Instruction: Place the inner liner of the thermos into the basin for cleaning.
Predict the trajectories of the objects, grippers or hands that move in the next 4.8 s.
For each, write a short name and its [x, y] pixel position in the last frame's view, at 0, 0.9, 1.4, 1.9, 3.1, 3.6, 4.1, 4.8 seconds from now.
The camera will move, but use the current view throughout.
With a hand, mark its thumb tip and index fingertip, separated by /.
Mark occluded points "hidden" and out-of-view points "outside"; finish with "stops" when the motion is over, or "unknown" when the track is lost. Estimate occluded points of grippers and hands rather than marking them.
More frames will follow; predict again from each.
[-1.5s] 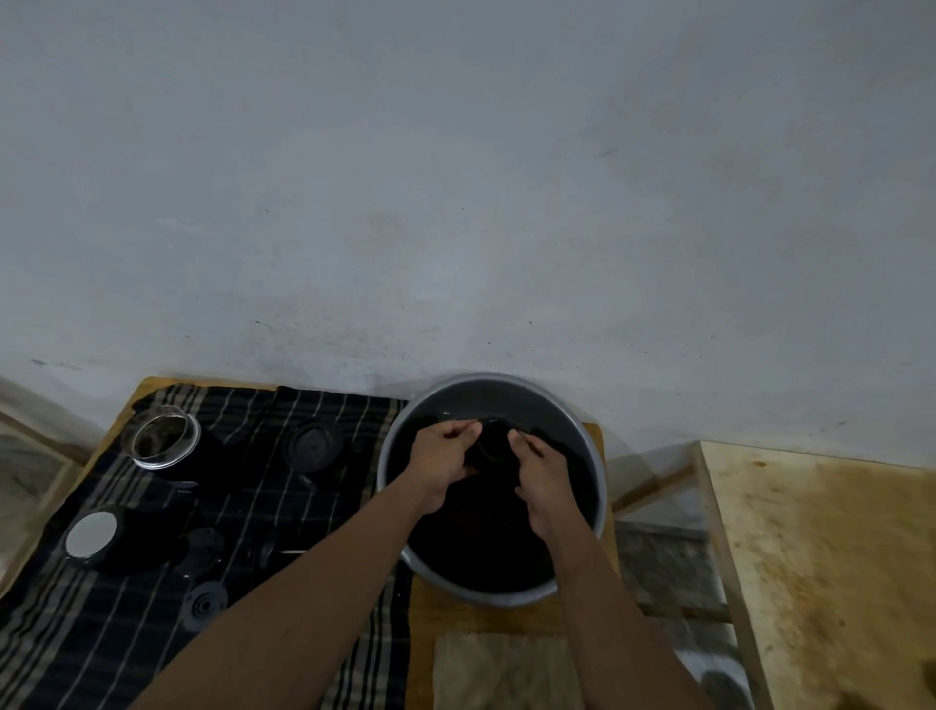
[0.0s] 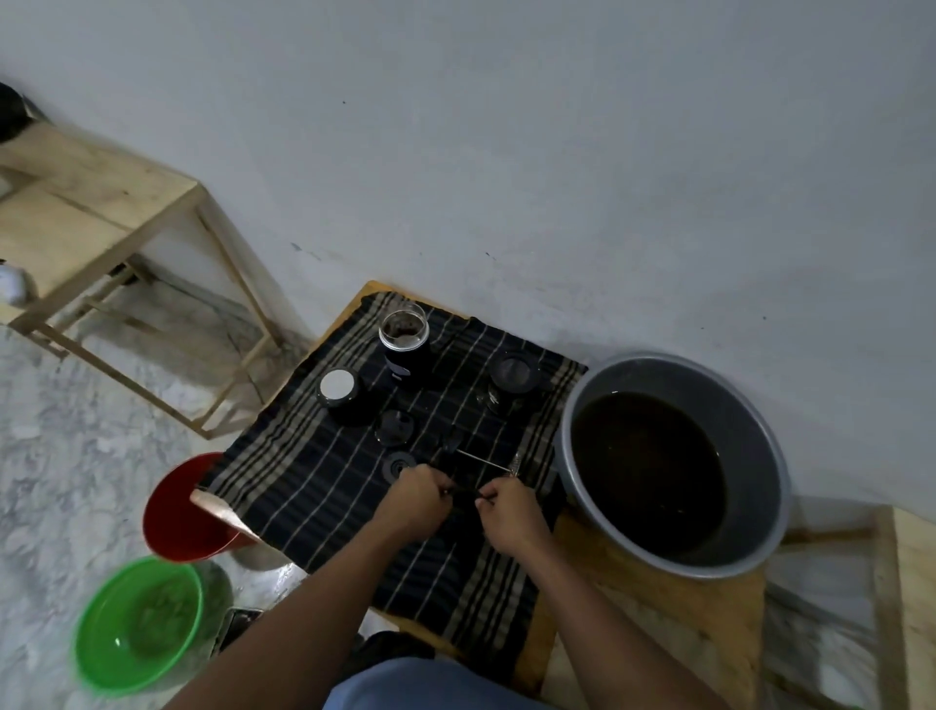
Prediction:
black thermos body with clear rim: [405, 343] [404, 341] [411, 303] [635, 327] [633, 465] stops
left hand: [440, 496]/[446, 508] [376, 357]/[372, 323] [397, 337]/[400, 274] [624, 366]/[643, 282] [621, 485]/[643, 435] stops
right hand: [475, 497]/[473, 499] [399, 362]/[425, 320] [391, 306]/[431, 283] [654, 328]/[670, 317] [675, 427]/[640, 450] [663, 437]/[654, 455] [678, 436]/[654, 459] [661, 433]/[642, 452]

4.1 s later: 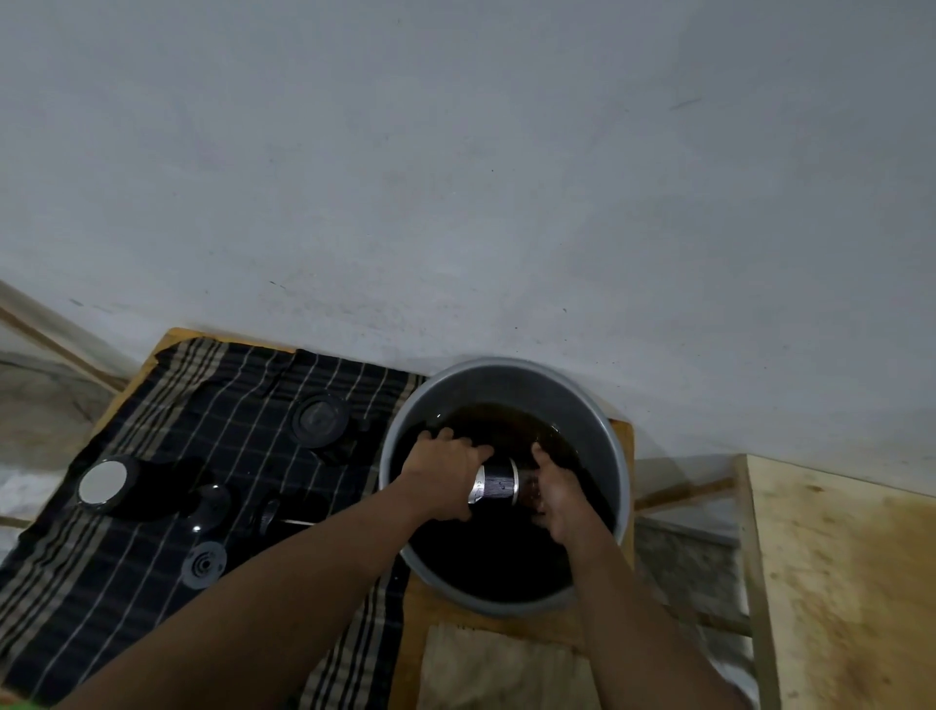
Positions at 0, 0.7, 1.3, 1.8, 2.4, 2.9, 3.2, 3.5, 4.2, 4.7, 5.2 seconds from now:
black thermos body with clear rim: [486, 482] [488, 483] [486, 479] [491, 483] [492, 493] [498, 484] [500, 474] [513, 431] stops
left hand: [465, 515]/[485, 449] [470, 516]/[489, 446] [475, 516]/[482, 445] [476, 516]/[493, 446] [489, 526]/[488, 468] [485, 505]/[479, 451] [499, 438]/[466, 429] [526, 444]/[501, 370] [522, 484]/[512, 391] [491, 416]/[483, 402] [505, 508]/[512, 430]
right hand: [528, 441]/[514, 468] [509, 443]/[497, 464] [557, 426]/[545, 449] [502, 438]/[491, 460] [500, 471]/[499, 485] [518, 470]/[512, 476] [522, 455]/[513, 468] [527, 453]/[520, 437] [459, 467]/[508, 419] [507, 487]/[545, 437] [498, 445]/[548, 338]

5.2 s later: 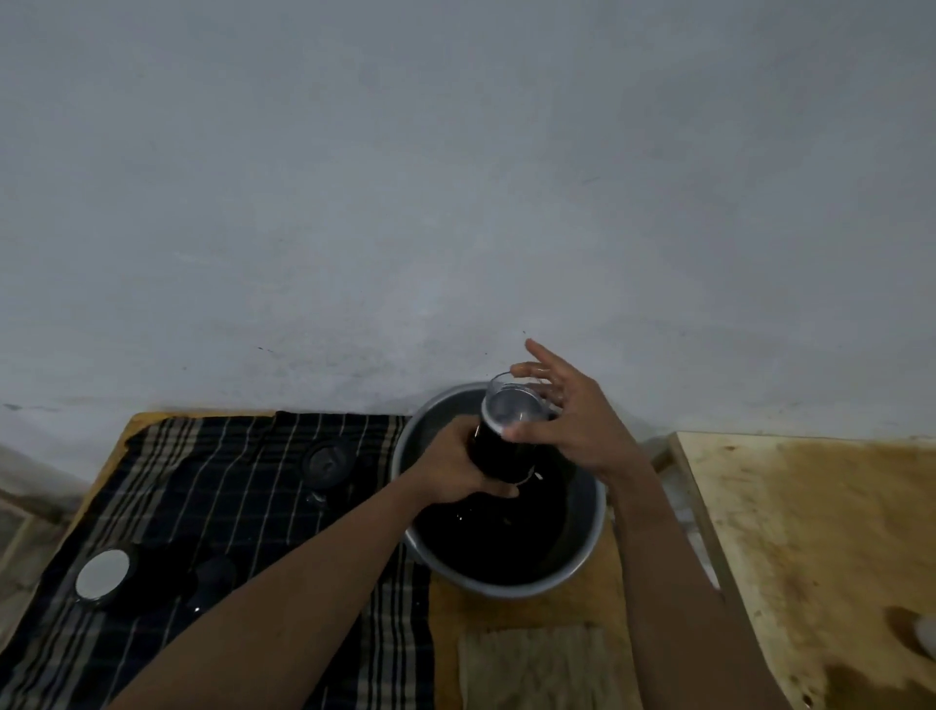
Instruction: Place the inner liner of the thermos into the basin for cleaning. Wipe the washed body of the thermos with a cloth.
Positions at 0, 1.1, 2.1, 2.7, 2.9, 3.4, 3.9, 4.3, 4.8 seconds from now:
black thermos body with clear rim: [507, 435] [502, 411] [212, 471] [220, 480] [219, 482] [233, 497] [217, 536] [186, 681] [241, 698]
beige wiping cloth: [537, 669] [537, 669] [537, 669] [537, 669] [537, 669] [537, 669] [537, 669] [537, 669] [558, 673]
left hand: [514, 495]/[502, 434] [511, 470]/[498, 406] [216, 514]/[210, 450] [223, 523]/[201, 474] [219, 523]/[206, 472] [233, 509]/[209, 470] [224, 543]/[209, 498] outside/[189, 620] outside/[224, 636]
right hand: [505, 436]/[523, 349] [500, 394]/[515, 348] [181, 486]/[214, 435] [197, 502]/[226, 449] [194, 505]/[231, 451] [204, 499]/[238, 478] [169, 558]/[220, 475] outside/[223, 595] [469, 678]/[518, 653]

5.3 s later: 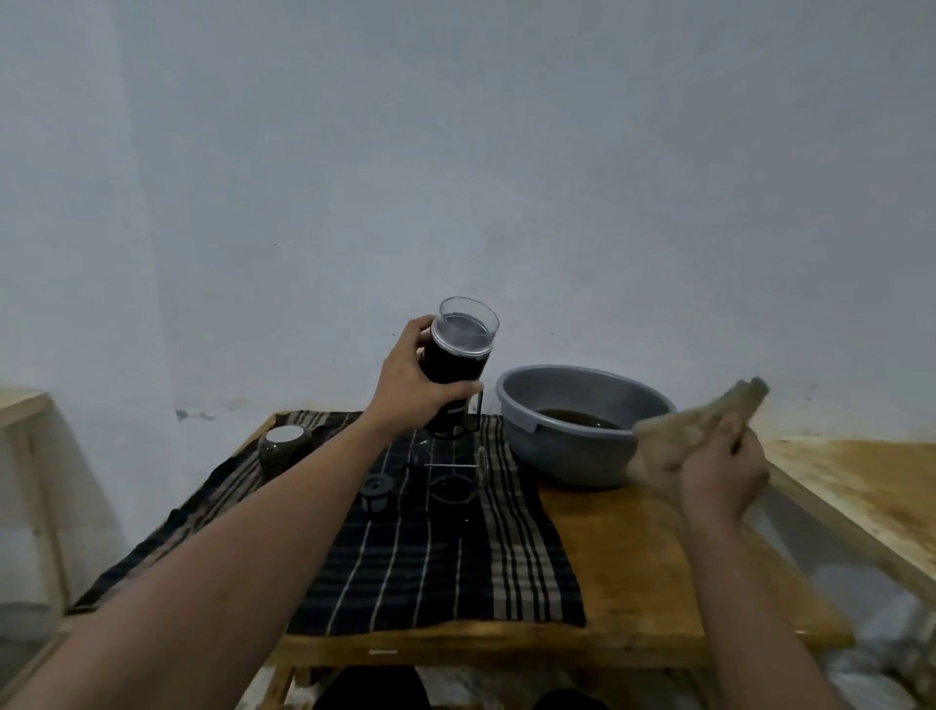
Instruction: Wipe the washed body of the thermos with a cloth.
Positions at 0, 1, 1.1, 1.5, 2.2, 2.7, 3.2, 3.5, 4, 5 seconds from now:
black thermos body with clear rim: [456, 363] [482, 370] [482, 369] [468, 359] [434, 334] [456, 344] [452, 333] [453, 331] [450, 326] [469, 312]
beige wiping cloth: [693, 432] [509, 304] [518, 303] [483, 308] [471, 374] [483, 323] [467, 296] [473, 302] [462, 366] [494, 341]
left hand: [480, 385]/[445, 323] [486, 319]/[495, 325] [470, 310]/[488, 328] [478, 301]/[485, 320] [404, 266]/[432, 304] [437, 286]/[472, 310] [454, 273]/[468, 303] [464, 266]/[477, 302] [445, 275]/[460, 318] [432, 255]/[451, 306]
right hand: [740, 419]/[708, 422] [534, 291]/[501, 299] [533, 290]/[507, 294] [505, 280]/[474, 286] [483, 373]/[476, 352] [486, 282]/[447, 303] [475, 256]/[447, 265] [496, 274]/[471, 271] [467, 359]/[476, 328] [507, 315]/[482, 316]

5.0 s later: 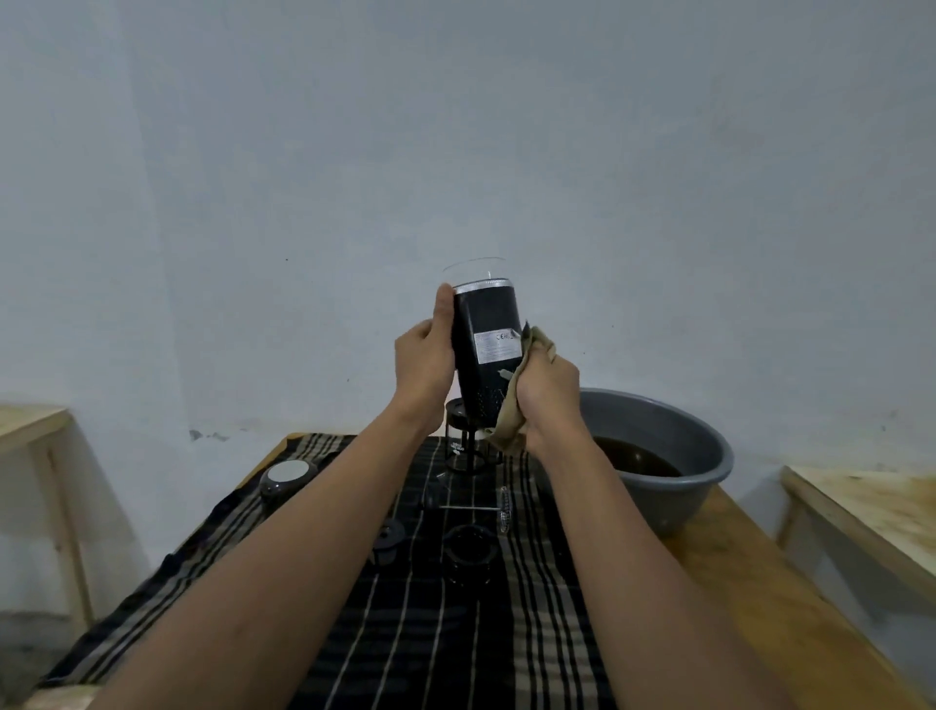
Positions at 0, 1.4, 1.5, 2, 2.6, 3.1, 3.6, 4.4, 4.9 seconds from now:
black thermos body with clear rim: [488, 345] [460, 329] [437, 313] [449, 337] [515, 318] [463, 347] [472, 343] [445, 350] [464, 368]
beige wiping cloth: [518, 384] [479, 323] [475, 390] [483, 373] [516, 388] [497, 412] [475, 437] [489, 426] [474, 333]
left hand: [446, 281]/[469, 336] [445, 259]/[484, 304] [418, 250]/[459, 298] [427, 281]/[459, 316] [487, 312]/[460, 313] [492, 333]/[470, 327] [506, 351]/[476, 316] [466, 328]/[454, 332] [454, 314]/[482, 337]
right hand: [533, 346]/[505, 346] [483, 321]/[477, 287] [487, 368]/[468, 370] [506, 346]/[475, 357] [547, 352]/[512, 352] [506, 363]/[476, 367] [495, 372]/[461, 372] [519, 361]/[495, 388] [489, 298]/[490, 294]

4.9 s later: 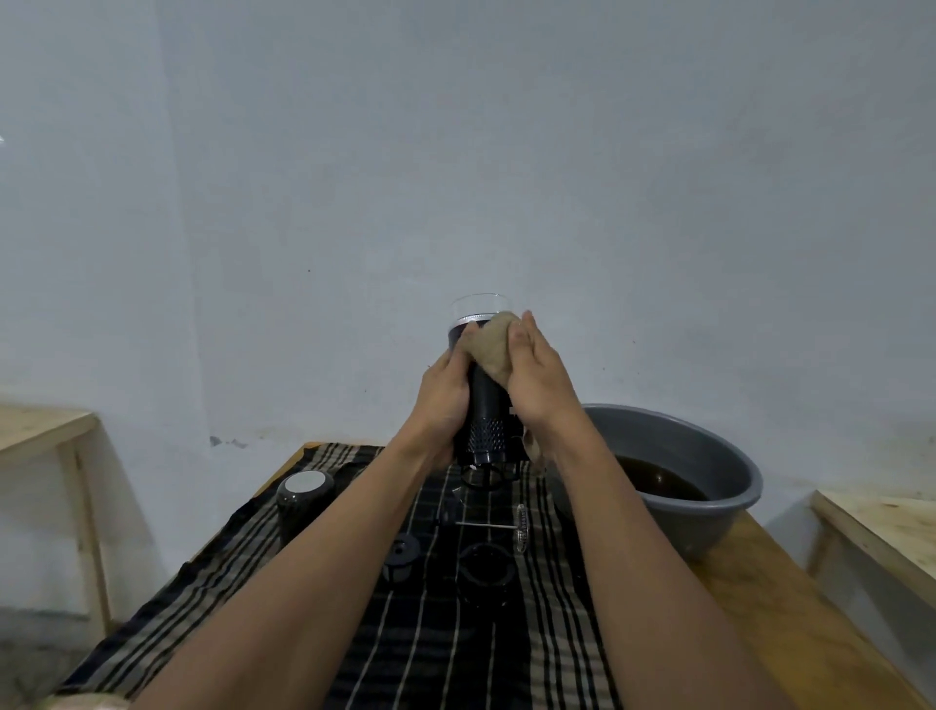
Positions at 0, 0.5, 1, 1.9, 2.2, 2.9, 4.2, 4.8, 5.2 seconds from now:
black thermos body with clear rim: [484, 384] [484, 391] [476, 413] [499, 401] [493, 406] [495, 380] [490, 408] [473, 382] [429, 364]
beige wiping cloth: [494, 348] [493, 337] [497, 346] [562, 364] [507, 364] [539, 381] [537, 408] [551, 389] [536, 423]
left hand: [475, 329]/[502, 352] [481, 340]/[510, 362] [526, 429]/[488, 380] [538, 428]/[507, 359] [514, 431]/[488, 380] [520, 404]/[477, 361] [495, 344]/[512, 371] [443, 313]/[496, 345] [389, 310]/[417, 335]
right hand: [511, 314]/[511, 308] [517, 307]/[511, 306] [499, 331]/[498, 359] [598, 326]/[559, 348] [505, 356]/[488, 344] [562, 323]/[534, 345] [535, 338]/[504, 375] [558, 330]/[530, 371] [564, 353]/[533, 386]

